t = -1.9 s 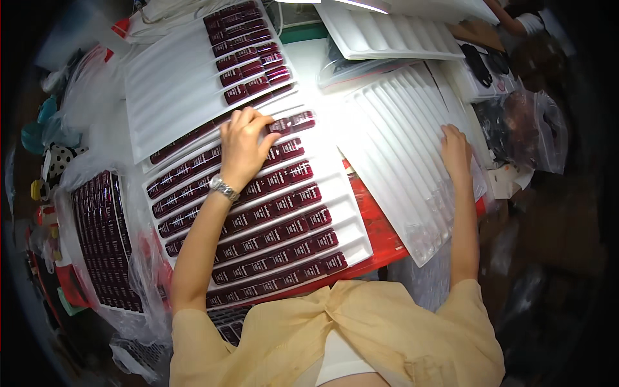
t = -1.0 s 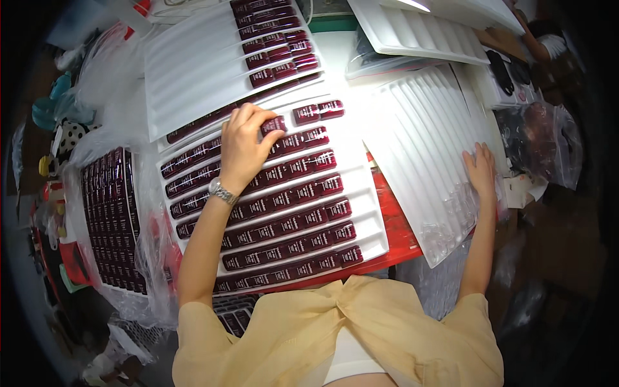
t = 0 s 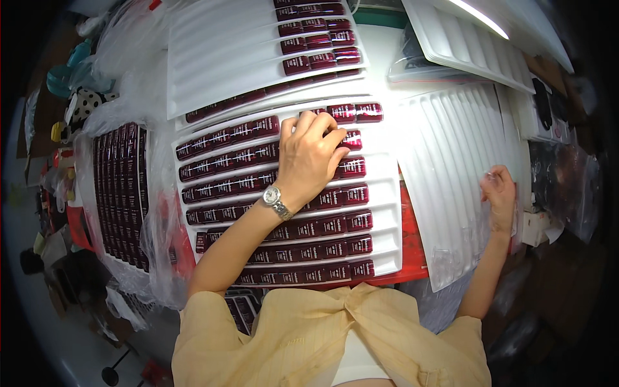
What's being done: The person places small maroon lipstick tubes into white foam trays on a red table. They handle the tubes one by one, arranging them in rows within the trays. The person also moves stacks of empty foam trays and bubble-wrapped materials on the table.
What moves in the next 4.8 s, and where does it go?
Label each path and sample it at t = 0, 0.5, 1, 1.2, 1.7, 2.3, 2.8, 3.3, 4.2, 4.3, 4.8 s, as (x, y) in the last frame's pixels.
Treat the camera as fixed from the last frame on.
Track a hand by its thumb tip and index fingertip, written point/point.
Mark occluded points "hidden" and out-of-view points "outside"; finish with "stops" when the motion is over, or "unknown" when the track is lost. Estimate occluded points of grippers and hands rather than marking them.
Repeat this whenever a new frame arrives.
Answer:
maroon lipstick tube: (341, 113) (341, 113) (342, 113) (342, 113) (371, 158) (365, 166) (367, 167) (364, 168) (350, 189) (350, 189) (348, 177)
maroon lipstick tube: (349, 139) (363, 194) (370, 138) stops
clear plastic insert: (490, 180) (386, 195) hidden hidden hidden hidden hidden hidden hidden hidden hidden
clear plastic insert: hidden (401, 177) (436, 137) (438, 149) (391, 158) hidden hidden hidden hidden hidden hidden
clear plastic insert: hidden hidden (432, 157) (436, 170) (418, 177) (410, 177) (403, 176) (400, 181) (392, 191) (393, 191) (420, 188)
left hand: (345, 151)/(343, 134) (360, 206)/(361, 179) (360, 139)/(355, 121) (335, 122)/(328, 102) (357, 174)/(354, 149) (355, 182)/(349, 158) (359, 183)/(353, 161) (355, 187)/(350, 162) (352, 208)/(341, 181) (352, 207)/(340, 181) (339, 191)/(337, 164)
right hand: (481, 180)/(490, 173) (380, 202)/(393, 180) (442, 136)/(431, 119) (444, 150)/(433, 134) (390, 171)/(392, 159) (384, 173)/(384, 170) (376, 167)/(381, 166) (381, 164)/(380, 167) (369, 195)/(367, 180) (369, 195)/(367, 180) (412, 186)/(406, 171)

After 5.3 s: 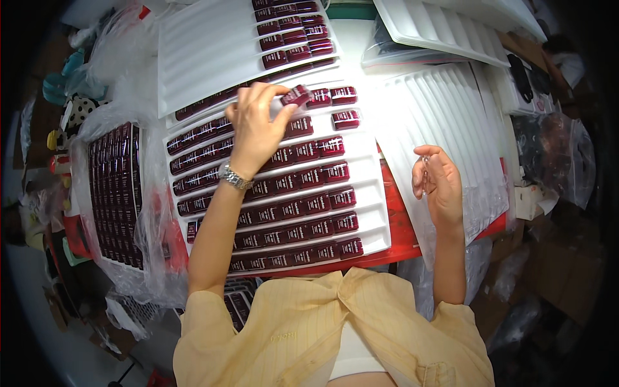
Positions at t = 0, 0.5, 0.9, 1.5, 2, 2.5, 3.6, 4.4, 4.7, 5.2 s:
maroon lipstick tube: (300, 127) (297, 126) (379, 212) (319, 121) stops
maroon lipstick tube: hidden hidden hidden hidden (273, 134) (332, 171) (298, 127) stops
maroon lipstick tube: (256, 138) (256, 138) (256, 138) hidden hidden hidden (276, 149) (273, 132) stops
maroon lipstick tube: (249, 116) (249, 116) (249, 116) (249, 116) (249, 116) (249, 116) (249, 116) (249, 116) (253, 114) (289, 145)
clear plastic insert: (425, 168) (413, 167) (397, 205) hidden hidden hidden hidden hidden hidden hidden
clear plastic insert: hidden hidden hidden hidden hidden hidden hidden hidden (505, 166) (298, 116)
left hand: (290, 108)/(284, 94) (297, 134)/(289, 117) (367, 222)/(370, 197) (317, 127)/(311, 111) (288, 140)/(280, 121) (316, 179)/(314, 158) (276, 158)/(271, 141) (252, 134)/(250, 113) (252, 128)/(248, 108) (278, 147)/(279, 131)
right hand: (430, 155)/(418, 151) (423, 169)/(413, 152) (392, 214)/(392, 199) (423, 192)/(423, 173) (385, 170)/(382, 168) (425, 173)/(439, 142) (461, 199)/(469, 174) (501, 192)/(507, 191) (503, 163)/(507, 157) (305, 121)/(305, 103)

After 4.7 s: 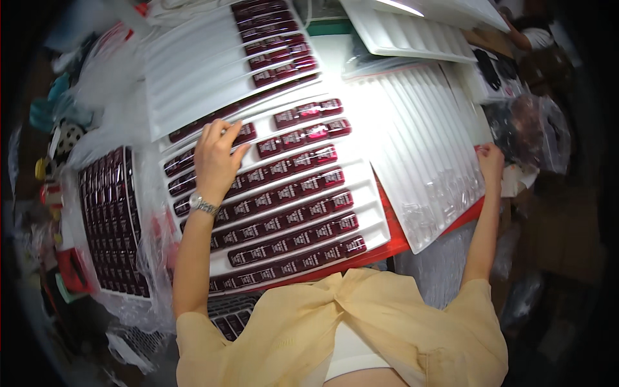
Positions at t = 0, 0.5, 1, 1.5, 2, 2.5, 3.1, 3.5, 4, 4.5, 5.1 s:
maroon lipstick tube: (245, 133) (289, 156) (259, 127) stops
maroon lipstick tube: (217, 147) (217, 147) (219, 145) (220, 143) (278, 160) (277, 184) (263, 174) (239, 135) stops
maroon lipstick tube: (234, 160) (234, 160) (234, 160) (234, 160) (234, 160) (234, 160) (234, 160) (250, 167) (279, 180) (252, 153) (244, 157)
maroon lipstick tube: (211, 171) (211, 171) (211, 171) (211, 171) (211, 171) (211, 171) (211, 171) (211, 171) (211, 171) (233, 179) (271, 193)
clear plastic insert: (481, 150) (294, 129) hidden hidden hidden hidden hidden hidden hidden hidden hidden
clear plastic insert: hidden hidden hidden (440, 175) (319, 133) (285, 169) (272, 171) hidden hidden hidden hidden
clear plastic insert: hidden hidden hidden hidden (335, 161) (307, 169) (313, 172) (325, 140) (271, 161) hidden hidden
clear plastic insert: hidden hidden hidden hidden hidden hidden hidden hidden hidden (361, 124) (340, 160)
left hand: (244, 147)/(238, 128) (276, 160)/(275, 145) (260, 132)/(256, 120) (222, 150)/(216, 135) (280, 176)/(271, 153) (281, 197)/(277, 171) (262, 188)/(261, 164) (240, 142)/(235, 128) (276, 187)/(265, 165) (251, 164)/(242, 149) (286, 195)/(272, 175)
right hand: (479, 148)/(481, 141) (301, 133)/(299, 117) (438, 182)/(446, 161) (440, 182)/(441, 170) (313, 142)/(313, 128) (278, 188)/(278, 158) (285, 180)/(276, 157) (332, 122)/(319, 123) (270, 163)/(276, 151) (373, 118)/(361, 112) (281, 189)/(259, 164)

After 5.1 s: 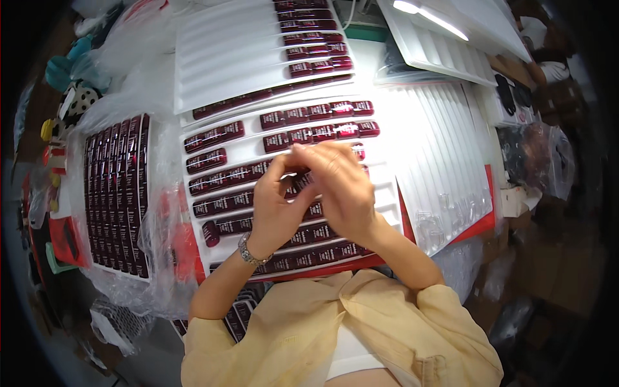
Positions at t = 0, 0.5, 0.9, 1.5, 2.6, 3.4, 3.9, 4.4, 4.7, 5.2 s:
maroon lipstick tube: (299, 182) (331, 200) (336, 220) (250, 148) stops
maroon lipstick tube: (215, 158) (215, 158) (215, 158) (219, 156) (277, 191) (227, 155) stops
maroon lipstick tube: (194, 164) (194, 164) (194, 164) (194, 164) (194, 164) (195, 164) (231, 184) (215, 170) (207, 162) (207, 162)
maroon lipstick tube: (233, 130) (233, 130) (233, 130) (233, 130) (233, 130) (233, 130) (233, 130) (231, 132) (290, 161) (248, 128)
clear plastic insert: (374, 158) (348, 195) (338, 220) hidden hidden hidden hidden hidden hidden hidden
clear plastic insert: hidden hidden hidden (454, 202) (281, 165) hidden hidden hidden hidden hidden
clear plastic insert: hidden hidden hidden hidden hidden (311, 151) (242, 181) hidden hidden hidden
left hand: (318, 184)/(307, 162) (335, 207)/(344, 183) (331, 231)/(335, 192) (242, 158)/(238, 138) (291, 194)/(267, 182) (200, 170)/(194, 152) (233, 196)/(224, 175) (234, 134)/(229, 123) (288, 174)/(289, 150) (248, 134)/(244, 119)
right hand: (318, 176)/(304, 146) (347, 196)/(333, 169) (359, 230)/(355, 195) (448, 207)/(448, 196) (290, 164)/(288, 155) (314, 161)/(312, 147) (266, 176)/(270, 161) (302, 143)/(296, 130) (296, 159)/(294, 132) (414, 243)/(421, 219)

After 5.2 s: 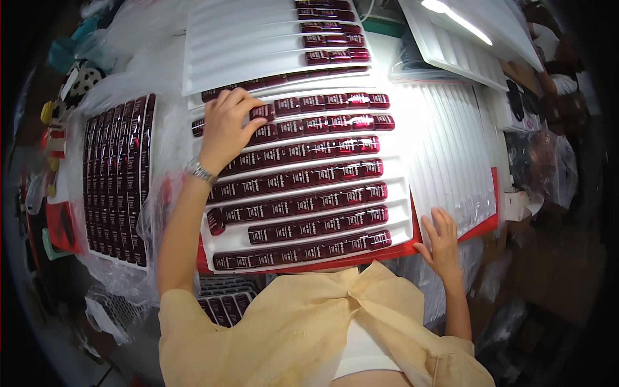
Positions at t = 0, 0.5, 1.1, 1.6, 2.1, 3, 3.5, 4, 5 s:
maroon lipstick tube: (224, 118) (224, 116) (269, 151) (238, 117) stops
maroon lipstick tube: (198, 127) (198, 127) (198, 127) (205, 126) (255, 138) (217, 124) stops
maroon lipstick tube: (368, 144) (368, 144) (368, 144) (368, 144) (368, 144) (368, 144) (378, 156) (388, 142) (388, 142)
maroon lipstick tube: (346, 146) (346, 146) (346, 146) (346, 146) (346, 146) (346, 146) (365, 165) (387, 189) (381, 165)
clear plastic insert: hidden hidden hidden (339, 133) (263, 134) hidden hidden hidden hidden
left hand: (260, 120)/(257, 104) (228, 122)/(223, 105) (264, 158)/(263, 135) (210, 131)/(206, 116) (254, 148)/(243, 129) (296, 128)/(290, 115) (375, 167)/(379, 146) (381, 200)/(388, 180) (379, 176)/(380, 154)
right hand: (421, 240)/(429, 216) (465, 181)/(460, 169) (280, 139)/(289, 133) (327, 108)/(317, 110) (296, 150)/(286, 128) (426, 153)/(418, 141) (425, 159)/(412, 156) (417, 175)/(386, 161) (404, 143)/(402, 114)

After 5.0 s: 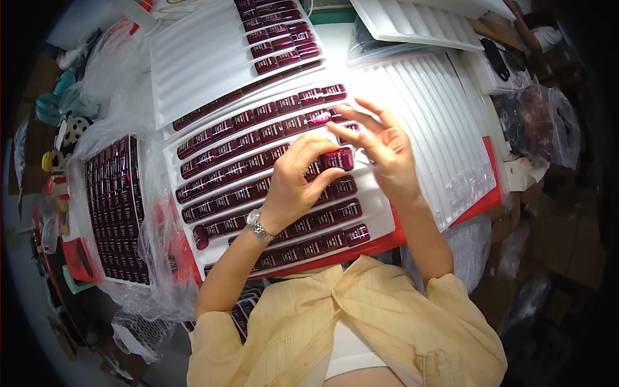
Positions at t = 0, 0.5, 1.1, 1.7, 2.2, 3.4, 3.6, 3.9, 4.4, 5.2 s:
maroon lipstick tube: (338, 160) (315, 144) (326, 140) stops
maroon lipstick tube: hidden hidden (283, 153) (290, 155) (301, 148) stops
maroon lipstick tube: hidden hidden hidden hidden (261, 162) (276, 156) stops
maroon lipstick tube: (255, 164) hidden hidden hidden hidden (244, 164) (270, 181) (274, 189) (260, 162) (260, 162)
maroon lipstick tube: (232, 173) (232, 173) (232, 173) (232, 173) (232, 173) (232, 173) (232, 173) (232, 173) (229, 173) (247, 165)
left hand: (341, 171)/(336, 148) (323, 152)/(316, 137) (285, 161)/(278, 145) (294, 166)/(285, 150) (274, 169)/(267, 148) (244, 176)/(237, 159) (268, 194)/(259, 174) (274, 202)/(259, 183) (230, 183)/(222, 159) (234, 183)/(228, 164)
right hand: (360, 131)/(353, 101) (448, 179)/(459, 161) (457, 164)/(460, 152) (316, 167)/(318, 140) (348, 137)/(351, 140) (439, 143)/(442, 131) (353, 146)/(346, 137) (280, 201)/(273, 172) (334, 149)/(334, 151) (438, 145)/(445, 132)

